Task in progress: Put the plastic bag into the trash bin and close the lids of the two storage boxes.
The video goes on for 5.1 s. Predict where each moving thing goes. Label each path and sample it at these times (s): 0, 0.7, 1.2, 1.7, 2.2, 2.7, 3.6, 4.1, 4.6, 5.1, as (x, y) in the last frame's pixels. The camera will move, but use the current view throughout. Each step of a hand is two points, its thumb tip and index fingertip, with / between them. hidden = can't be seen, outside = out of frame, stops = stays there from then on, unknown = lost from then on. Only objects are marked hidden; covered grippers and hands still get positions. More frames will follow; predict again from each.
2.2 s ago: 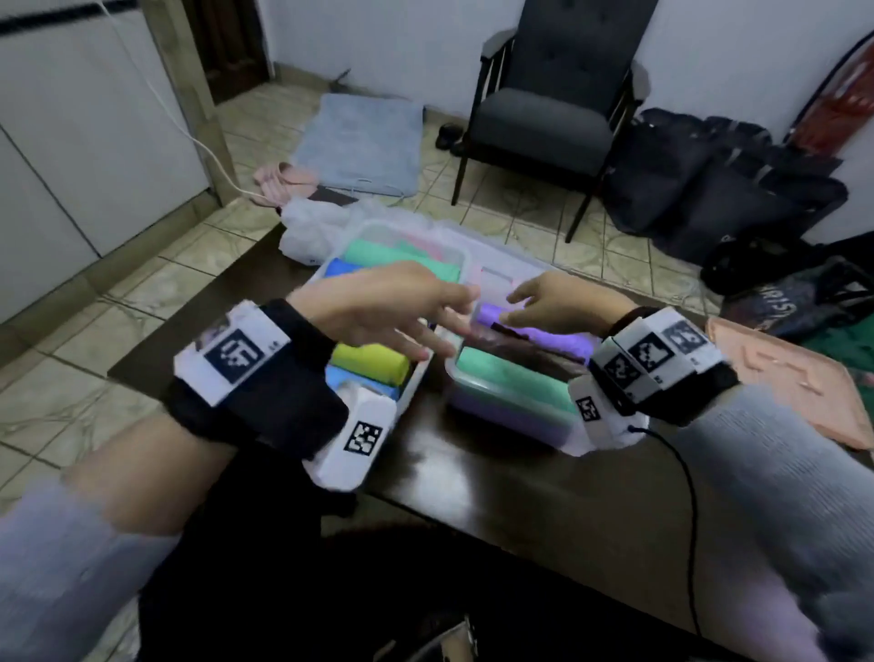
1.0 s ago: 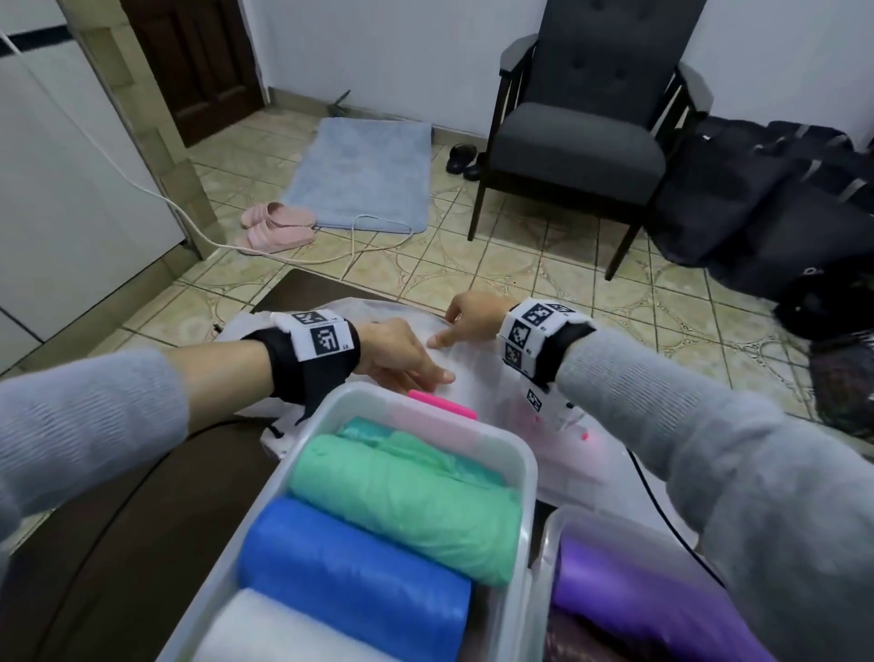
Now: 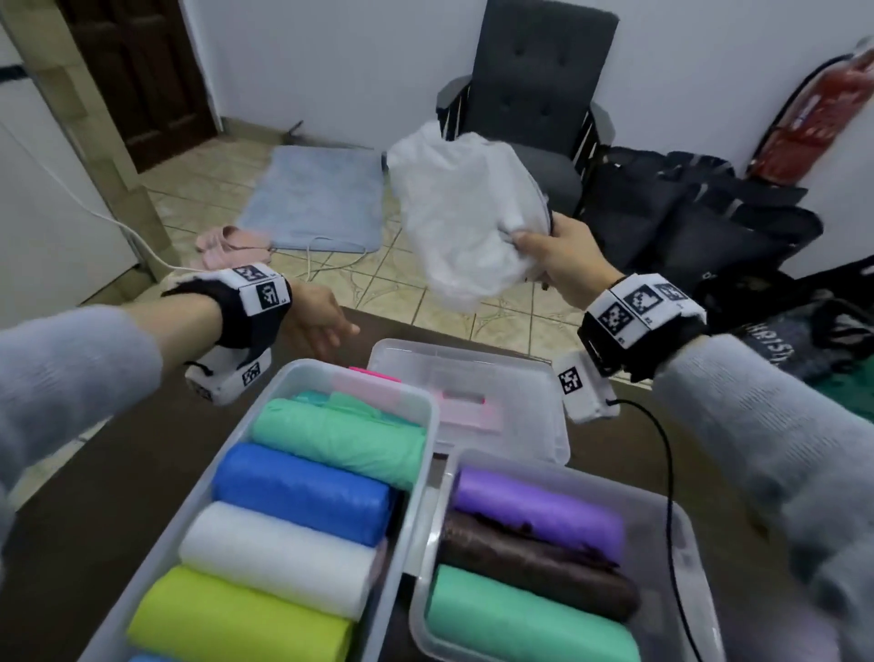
white translucent plastic bag: (468, 212) hidden outside outside outside outside hidden hidden hidden hidden
clear lid with pink handle: (471, 399) (471, 399) (471, 399) (471, 399) (471, 399) (471, 399) (471, 399) (472, 396) (459, 346) (331, 400)
left hand: (359, 334)/(343, 340) (862, 648)/(792, 593) outside outside outside outside (358, 351)/(318, 336) (329, 371)/(326, 366) (339, 373)/(333, 366) (196, 333)/(227, 386)
right hand: (507, 237)/(509, 225) outside outside outside outside outside (558, 406)/(571, 405) (540, 392)/(578, 393) (545, 308)/(544, 324) (326, 436)/(333, 384)

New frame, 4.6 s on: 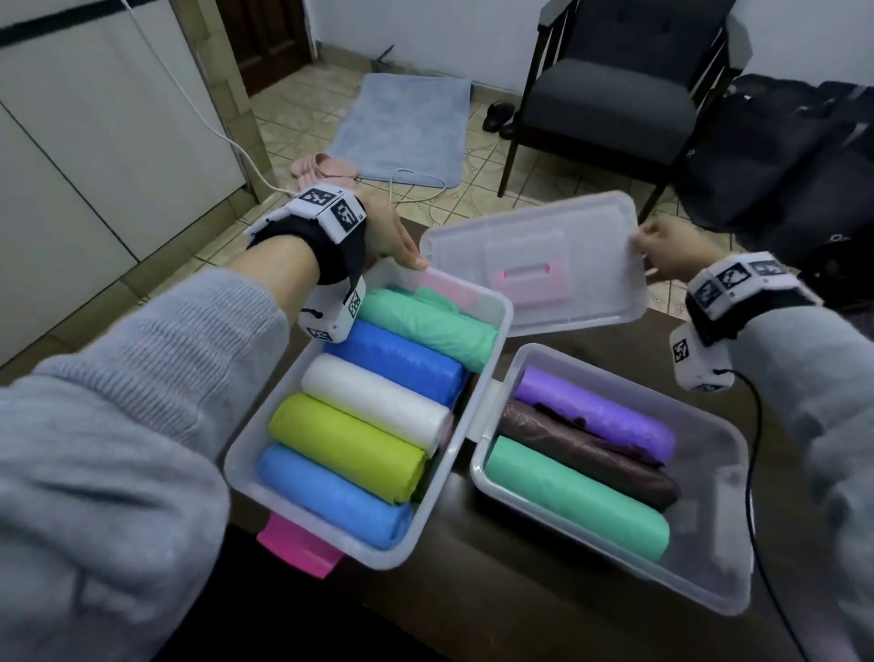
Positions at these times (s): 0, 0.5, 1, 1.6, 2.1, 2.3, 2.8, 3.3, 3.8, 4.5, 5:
clear lid with pink handle: (535, 268) (433, 261) (369, 396) (391, 375) (386, 357) (380, 318) (360, 334) (492, 352) (522, 341) (473, 310) (471, 316)
large clear storage box with pink latches: (371, 403) (371, 403) (371, 403) (371, 403) (388, 390) (384, 353) (364, 363) (488, 378) (513, 371) (469, 338) (465, 343)
left hand: (426, 271)/(420, 268) (322, 210)/(342, 260) (283, 361)/(303, 365) (274, 389)/(241, 363) (257, 392)/(235, 423) (236, 299)/(214, 314) (241, 273)/(217, 296) (386, 278)/(359, 281) (427, 264)/(394, 262) (607, 343)/(619, 305) (606, 339)/(619, 310)
right hand: (630, 234)/(626, 250) (438, 263)/(444, 228) (320, 407)/(319, 388) (467, 280)/(477, 304) (484, 294)/(493, 328) (482, 333)/(493, 326) (454, 405)/(480, 407) (603, 433)/(619, 447) (626, 411)/(652, 439) (591, 382)/(601, 401) (589, 390)/(605, 357)

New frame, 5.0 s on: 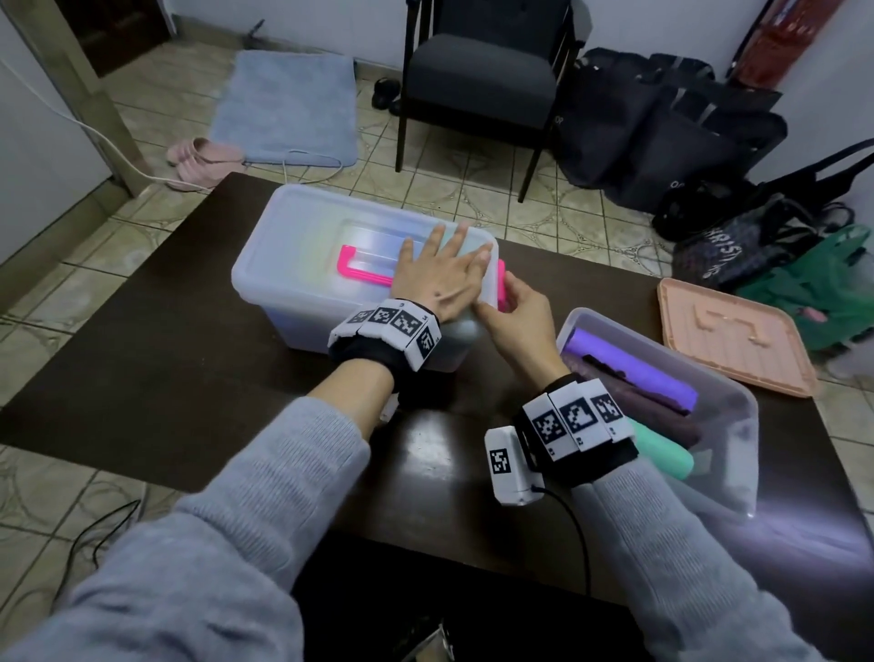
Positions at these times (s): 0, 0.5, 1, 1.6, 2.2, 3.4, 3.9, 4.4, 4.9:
clear lid with pink handle: (369, 262) (370, 258) (389, 252) (398, 261) (402, 266) (349, 253) stops
large clear storage box with pink latches: (369, 289) (369, 286) (378, 283) (390, 291) (397, 293) (348, 282) stops
small clear storage box with white latches: (655, 410) (655, 410) (655, 410) (655, 410) (655, 410) (659, 429) (656, 401) (666, 382) (669, 383)
left hand: (478, 257)/(489, 236) (454, 229)/(452, 201) (243, 237)/(235, 272) (252, 258)/(251, 249) (257, 235)/(255, 231) (576, 317)/(582, 272) (580, 310)/(579, 289) (585, 296)/(582, 278) (585, 297)/(583, 279)
right hand: (469, 300)/(481, 275) (472, 276)/(498, 248) (264, 229)/(297, 205) (272, 255)/(304, 219) (278, 255)/(306, 219) (692, 262)/(669, 267) (797, 390)/(800, 398) (761, 372)/(810, 381) (777, 375)/outside

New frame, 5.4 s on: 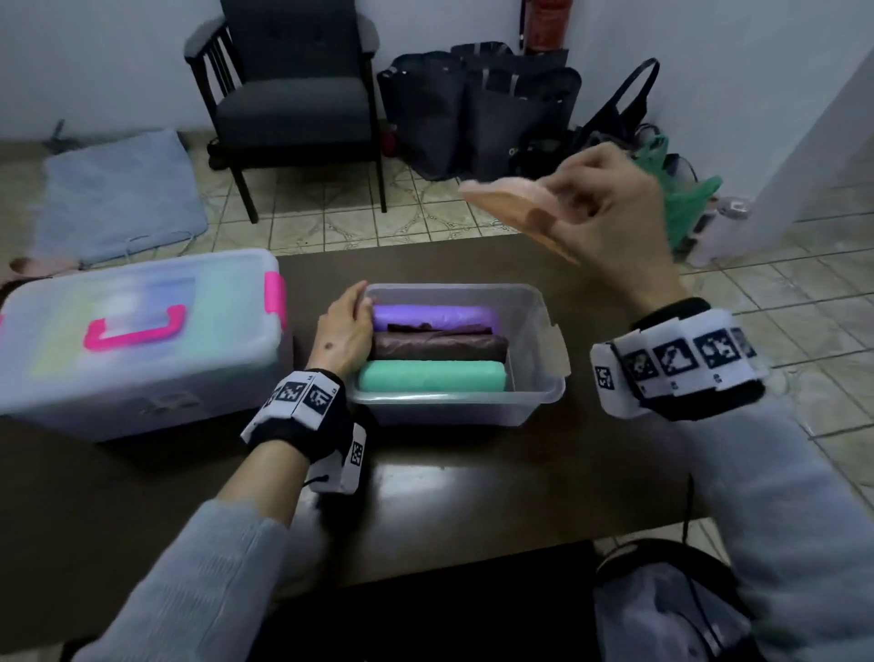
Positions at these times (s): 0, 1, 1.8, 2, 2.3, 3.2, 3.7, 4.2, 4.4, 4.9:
clear lid with pink handle: (137, 321) (137, 321) (137, 321) (137, 321) (137, 321) (137, 321) (137, 321) (137, 321) (153, 313) (206, 259)
large clear storage box with pink latches: (143, 349) (143, 349) (143, 349) (143, 349) (143, 349) (143, 349) (143, 349) (143, 349) (161, 343) (214, 287)
small clear storage box with white latches: (453, 352) (445, 381) (443, 382) (445, 380) (444, 380) (444, 377) (444, 378) (437, 380) (425, 359) (398, 276)
peach lid with white handle: (522, 216) (457, 325) (460, 333) (459, 332) (461, 330) (472, 331) (473, 329) (469, 332) (462, 320) (437, 252)
left hand: (368, 298)/(365, 283) (353, 325)/(356, 319) (355, 328)/(327, 319) (363, 330)/(355, 339) (354, 330)/(358, 336) (357, 329)/(355, 317) (353, 338)/(354, 336) (222, 269)/(183, 239) (224, 314)/(167, 283) (269, 256)/(225, 232)
right hand: (527, 206)/(532, 183) (531, 317)/(566, 299) (534, 321)/(568, 329) (531, 319)/(545, 330) (530, 318)/(547, 324) (388, 340)/(394, 305) (388, 340)/(393, 305) (382, 324)/(430, 297) (352, 331)/(414, 285) (338, 262)/(387, 226)

